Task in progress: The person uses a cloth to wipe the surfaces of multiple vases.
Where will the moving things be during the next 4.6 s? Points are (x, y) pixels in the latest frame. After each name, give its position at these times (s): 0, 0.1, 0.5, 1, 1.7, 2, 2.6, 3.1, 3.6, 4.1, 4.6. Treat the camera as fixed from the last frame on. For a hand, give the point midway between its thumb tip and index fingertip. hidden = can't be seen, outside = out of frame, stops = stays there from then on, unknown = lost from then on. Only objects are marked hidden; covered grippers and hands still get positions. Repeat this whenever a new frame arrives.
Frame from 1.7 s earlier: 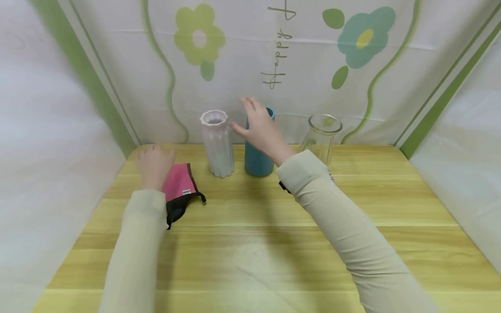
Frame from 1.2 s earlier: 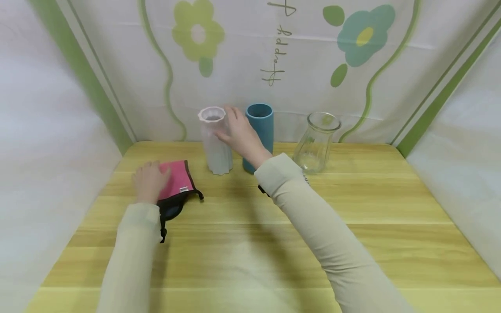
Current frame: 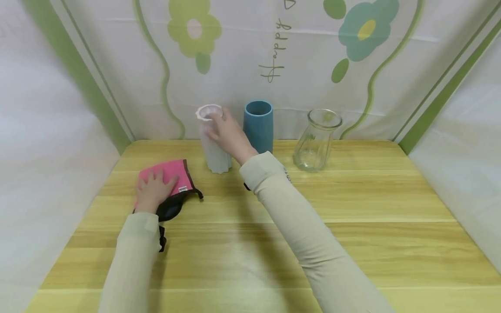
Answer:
pale pink ribbed vase: (214, 141) (214, 141) (214, 141) (211, 142) (212, 142) (213, 145) (218, 153) (223, 160) (232, 166) (241, 168) (241, 169)
pink cloth with black trim: (168, 185) (168, 185) (168, 185) (168, 185) (166, 187) (164, 189) (165, 190) (164, 189) (167, 190) (184, 186) (209, 170)
left hand: (167, 172) (168, 173) (169, 175) (170, 176) (171, 177) (171, 179) (176, 179) (175, 177) (179, 177) (191, 166) (208, 150)
right hand: (205, 123) (206, 122) (204, 123) (204, 122) (203, 122) (204, 124) (209, 132) (217, 140) (228, 147) (237, 147) (238, 137)

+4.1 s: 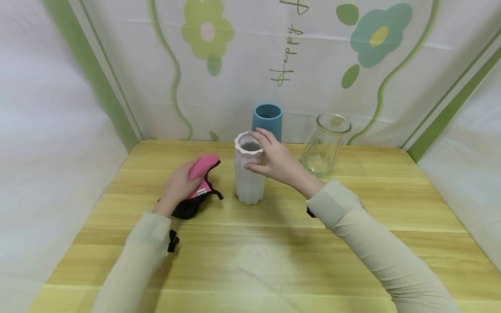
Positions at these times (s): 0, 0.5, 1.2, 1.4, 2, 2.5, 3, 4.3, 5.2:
pink cloth with black trim: (193, 186) (219, 171) (232, 168) (234, 170) (236, 171) (233, 189) (230, 174) (237, 189) (235, 178)
left hand: (199, 166) (218, 151) (226, 140) (231, 142) (236, 149) (236, 166) (228, 149) (240, 173) (241, 167)
right hand: (247, 149) (248, 139) (248, 138) (246, 140) (249, 140) (252, 138) (255, 140) (255, 138) (252, 137)

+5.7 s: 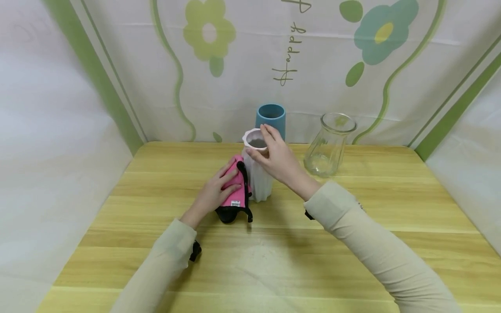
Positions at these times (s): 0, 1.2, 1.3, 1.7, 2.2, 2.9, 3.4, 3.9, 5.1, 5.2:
pale pink ribbed vase: (259, 168) (256, 168) (256, 167) (256, 166) (257, 166) (254, 166) (252, 166) (253, 165) (247, 165) (247, 164)
pink cloth with black trim: (234, 189) (232, 181) (231, 186) (227, 192) (230, 178) (229, 184) (225, 193) (228, 178) (221, 190) (221, 186)
left hand: (239, 178) (238, 167) (237, 171) (234, 174) (234, 160) (235, 167) (231, 176) (230, 161) (226, 173) (224, 169)
right hand: (254, 136) (250, 133) (250, 133) (249, 132) (250, 135) (248, 136) (245, 136) (248, 136) (241, 134) (243, 133)

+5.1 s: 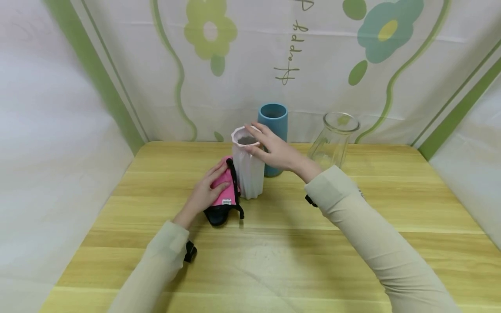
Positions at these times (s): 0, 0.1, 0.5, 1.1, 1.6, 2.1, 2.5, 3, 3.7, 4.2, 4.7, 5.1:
pink cloth with black trim: (222, 190) (223, 187) (226, 177) (224, 188) (220, 195) (224, 178) (230, 177) (232, 179) (233, 180) (229, 191) (230, 181) (227, 182)
left hand: (228, 174) (226, 169) (230, 160) (231, 172) (228, 177) (228, 159) (236, 160) (237, 164) (237, 166) (233, 172) (237, 168) (235, 168)

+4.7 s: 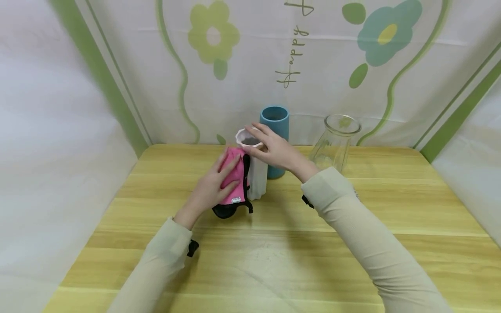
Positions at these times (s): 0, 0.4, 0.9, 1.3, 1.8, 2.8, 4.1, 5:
pink cloth with black trim: (232, 182) (229, 183) (223, 198) (221, 194) (229, 179) (219, 197) (226, 183) (219, 190)
left hand: (239, 169) (238, 170) (233, 185) (227, 175) (234, 159) (229, 179) (233, 165) (225, 169)

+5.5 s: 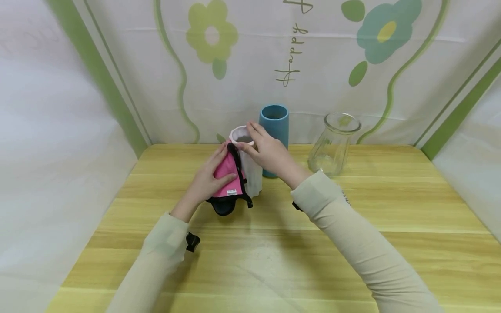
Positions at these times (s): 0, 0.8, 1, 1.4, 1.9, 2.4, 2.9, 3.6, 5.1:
pink cloth with black trim: (227, 178) (221, 196) (219, 191) (224, 182) (222, 181) (216, 190) (213, 196) (222, 177) (220, 179)
left hand: (233, 159) (230, 177) (226, 170) (230, 163) (228, 164) (227, 176) (223, 179) (226, 159) (223, 161)

